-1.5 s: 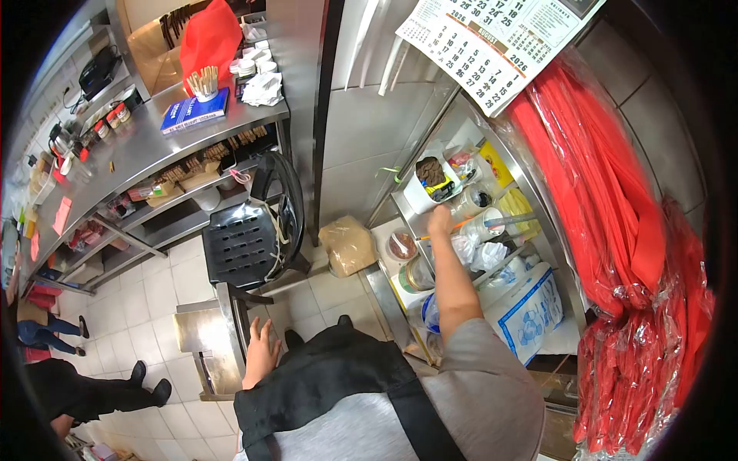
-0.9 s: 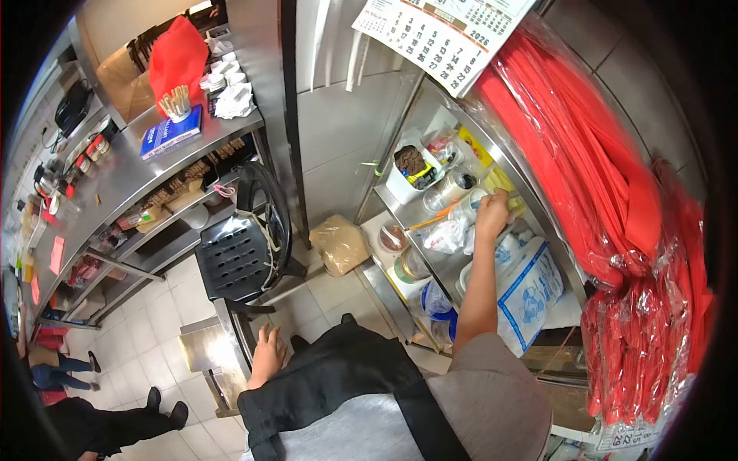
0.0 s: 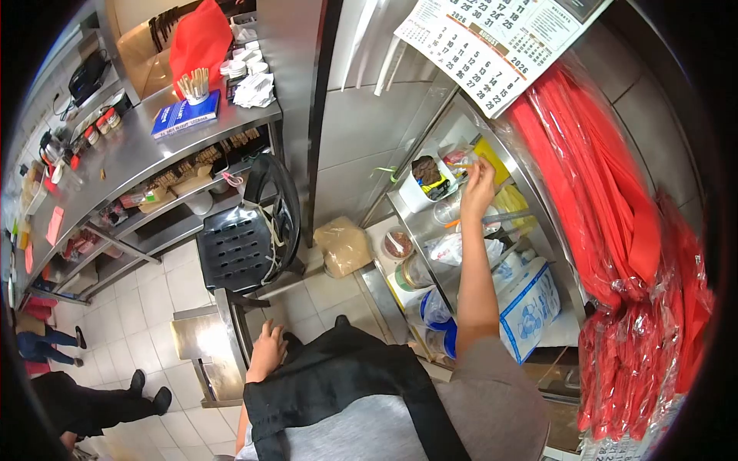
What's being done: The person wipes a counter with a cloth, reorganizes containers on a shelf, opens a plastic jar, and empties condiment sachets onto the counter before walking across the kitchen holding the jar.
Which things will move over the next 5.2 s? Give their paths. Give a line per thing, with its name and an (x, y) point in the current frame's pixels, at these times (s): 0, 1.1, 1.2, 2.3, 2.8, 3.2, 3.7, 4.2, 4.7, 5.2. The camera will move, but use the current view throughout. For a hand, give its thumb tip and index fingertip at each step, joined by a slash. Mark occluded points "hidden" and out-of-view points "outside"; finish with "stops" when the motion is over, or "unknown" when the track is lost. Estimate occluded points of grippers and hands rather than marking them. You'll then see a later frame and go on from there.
orange pen-like tool: (452, 225) (440, 234) hidden hidden (472, 204) (442, 181) stops
crumpled white plastic bag: (447, 250) (447, 250) (447, 250) (447, 250) (447, 250) (447, 250) (447, 250) (447, 250) (447, 250) (471, 256)
left hand: (285, 344)/(280, 326) (253, 351)/(239, 331) (248, 357)/(227, 336) (248, 367)/(228, 350) stops
right hand: (476, 166)/(479, 160) (444, 225)/(450, 223) (441, 226)/(448, 226) (444, 223)/(451, 220) (456, 206)/(461, 202) (439, 185)/(450, 184) (443, 231)/(447, 225) (458, 200)/(460, 194) (450, 208)/(454, 204) (441, 258)/(451, 247)

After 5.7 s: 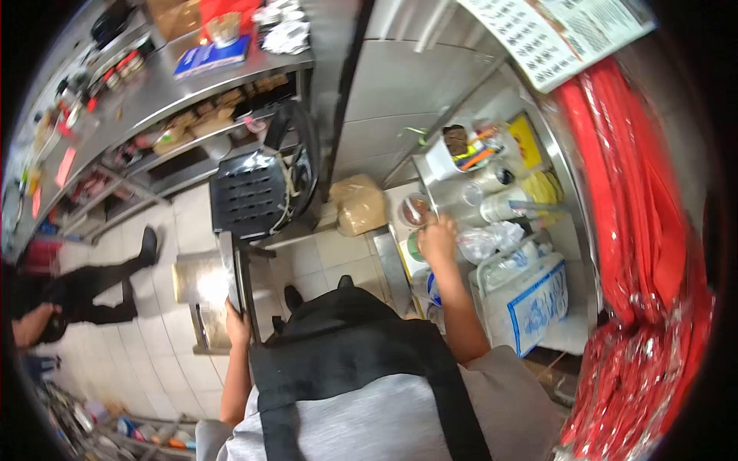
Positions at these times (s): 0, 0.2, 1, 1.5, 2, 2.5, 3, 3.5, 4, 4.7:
wooden chair with metal-covered seat: (212, 294) (216, 295) (260, 338) (291, 323) (293, 323) (284, 289) (282, 292) (291, 288) stops
clear container with blue lid: (450, 324) (450, 324) (450, 324) (450, 324) (450, 324) (450, 324) (450, 324) (450, 324) (458, 319) (377, 378)
left hand: (243, 313)/(225, 295) (244, 314)/(225, 297) (307, 382)/(291, 367) (313, 450)/(307, 447) (323, 436)/(316, 432) (272, 427)/(268, 422) (232, 419)/(231, 413) (227, 387)/(227, 379) (308, 403)/(309, 396) (372, 386)/(352, 378)
right hand: (421, 233)/(427, 216) (341, 274)/(336, 259) (286, 333)/(301, 316) (316, 309)/(326, 289) (339, 323)/(343, 306) (335, 275)/(340, 249) (344, 313)/(365, 312) (375, 323)/(372, 316) (459, 321)/(451, 320) (383, 386)/(385, 380)

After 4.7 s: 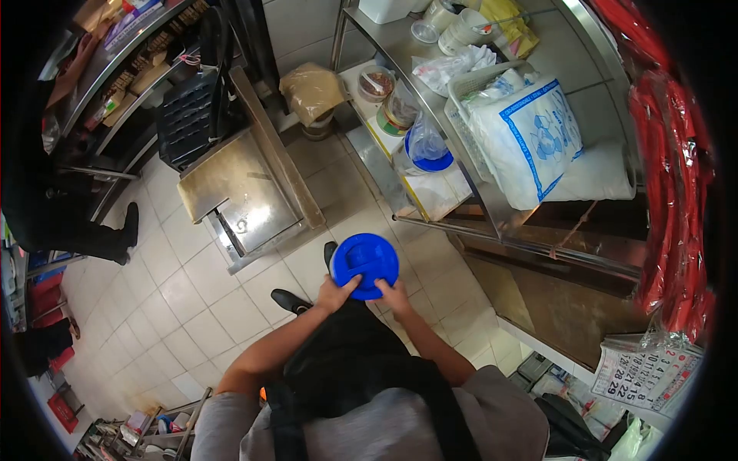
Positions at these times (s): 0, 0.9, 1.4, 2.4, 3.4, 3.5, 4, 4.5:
clear container with blue lid: (364, 266) (253, 316) (253, 325) (201, 171) (202, 160) stops
clear plastic bag: (428, 137) (426, 141) (436, 143) (357, 280) (127, 27) (105, 46) hidden hidden
left hand: (362, 280)/(338, 277) (261, 331)/(264, 329) (256, 341)/(264, 339) (202, 185)/(202, 189) (117, 80)/(138, 57) (113, 79)/(150, 46) (96, 101)/(122, 68) (137, 168)/(142, 158)
right hand: (377, 279)/(380, 273) (442, 140)/(456, 141) (458, 166)/(466, 160) (380, 292)/(386, 281) (96, 161)/(72, 64) (99, 134)/(88, 36) unknown

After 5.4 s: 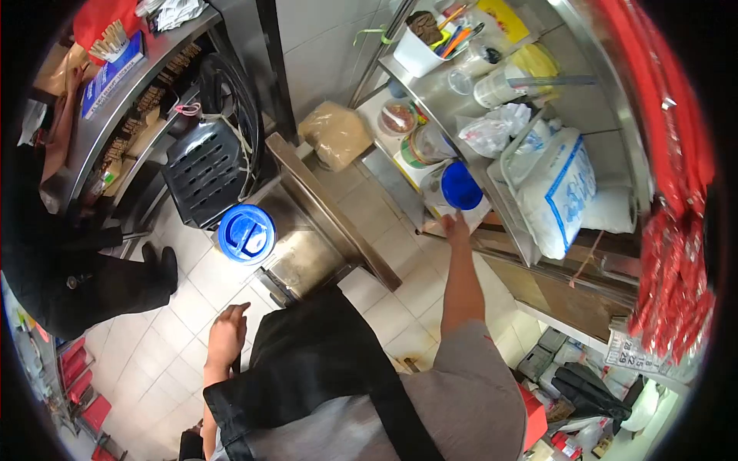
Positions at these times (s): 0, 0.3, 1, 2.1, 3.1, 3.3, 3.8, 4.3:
clear container with blue lid: (459, 186) (458, 187) (437, 255) (292, 270) (291, 258) (293, 255) (294, 256) (282, 282)
clear container with blue lid: (432, 142) (432, 142) (432, 142) (432, 142) (438, 139) (438, 140) (466, 175) (440, 283)
left hand: (244, 320)/(248, 306) (267, 317)/(272, 305) (258, 318)/(267, 306) (197, 336)/(203, 327) (288, 294)/(285, 263) (291, 292)/(285, 261) (286, 294)/(287, 263) (272, 283)/(272, 279)
right hand: (458, 207)/(451, 208) (465, 195)/(446, 197) (448, 267)/(441, 268) (308, 276)/(306, 281) (462, 146)/(456, 150) (470, 140)/(458, 139) (488, 194)/(472, 183) (441, 297)/(439, 292)

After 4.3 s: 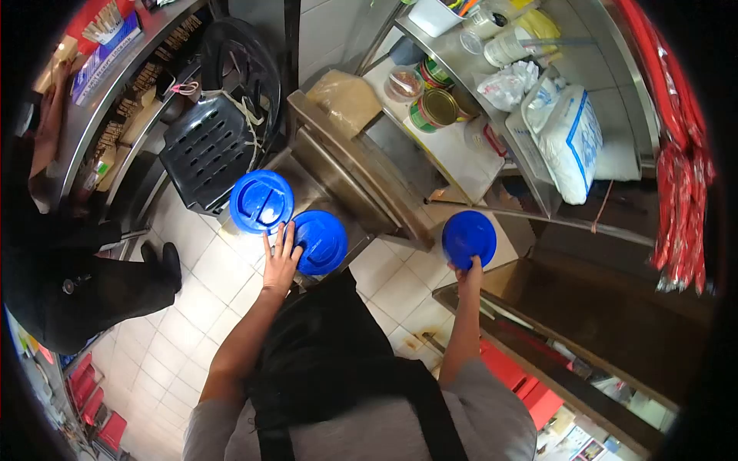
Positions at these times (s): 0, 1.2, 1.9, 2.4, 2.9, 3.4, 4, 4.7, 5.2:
clear container with blue lid: (317, 242) (304, 259) (301, 263) (300, 265) (192, 319) stops
clear container with blue lid: (468, 240) (315, 206) stops
large plastic jar with red handle: (482, 136) (482, 136) (481, 140) (477, 228) (335, 377) (213, 444) outside hidden (34, 350)
red jar lid: (494, 138) (494, 138) (489, 193) (484, 229) (347, 385) (214, 453) outside hidden hidden
left hand: (296, 254)/(296, 250) (287, 280)/(291, 270) (285, 273)/(256, 262) (287, 278)/(269, 276) (251, 364)/(239, 356) (228, 458)/(216, 450) outside (106, 437)/(101, 438) (47, 371)/(42, 365)
right hand: (471, 254)/(467, 250) (376, 205)/(365, 212) (499, 139)/(493, 135) (484, 253)/(485, 243) (375, 367)/(372, 367) (222, 433)/(215, 432) (178, 460)/(179, 459) unknown

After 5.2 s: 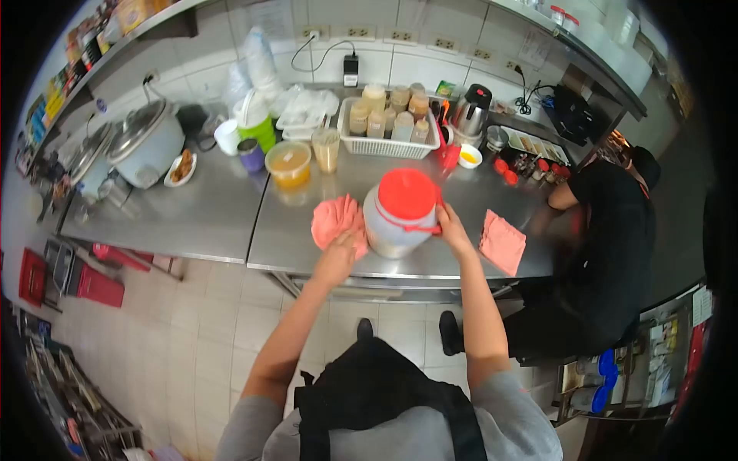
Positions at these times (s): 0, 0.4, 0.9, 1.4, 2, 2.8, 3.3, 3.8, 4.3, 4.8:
large plastic jar with red handle: (399, 217) (372, 198) (356, 192) (364, 203) (337, 176) (341, 156) (348, 152) (349, 162) (371, 181) (391, 193)
red jar lid: (407, 194) (379, 197) (376, 205) (400, 213) (373, 182) (355, 160) (341, 134) (286, 215) (298, 199) (298, 199)
crumpled pink cloth: (337, 224) (255, 231) (238, 226) stops
tall clear plastic cup: (326, 150) (326, 150) (327, 148) (315, 168) (212, 149) (222, 149) stops
left hand: (355, 255)/(356, 234) (269, 240)/(262, 224) (338, 150)/(313, 122) (315, 171)/(288, 129) (221, 148)/(190, 127) (337, 179)/(367, 143) (346, 138)/(336, 112) (265, 196)/(276, 202) (355, 179)/(364, 159) (385, 207)/(398, 179)
right hand: (438, 206)/(435, 203) (411, 191)/(414, 189) (402, 200)/(403, 199) (414, 209)/(416, 205) (383, 183)/(388, 182) (359, 181)/(378, 147) (358, 188)/(382, 190) (374, 164)/(387, 162) (405, 209)/(412, 201) (382, 223)/(384, 206)

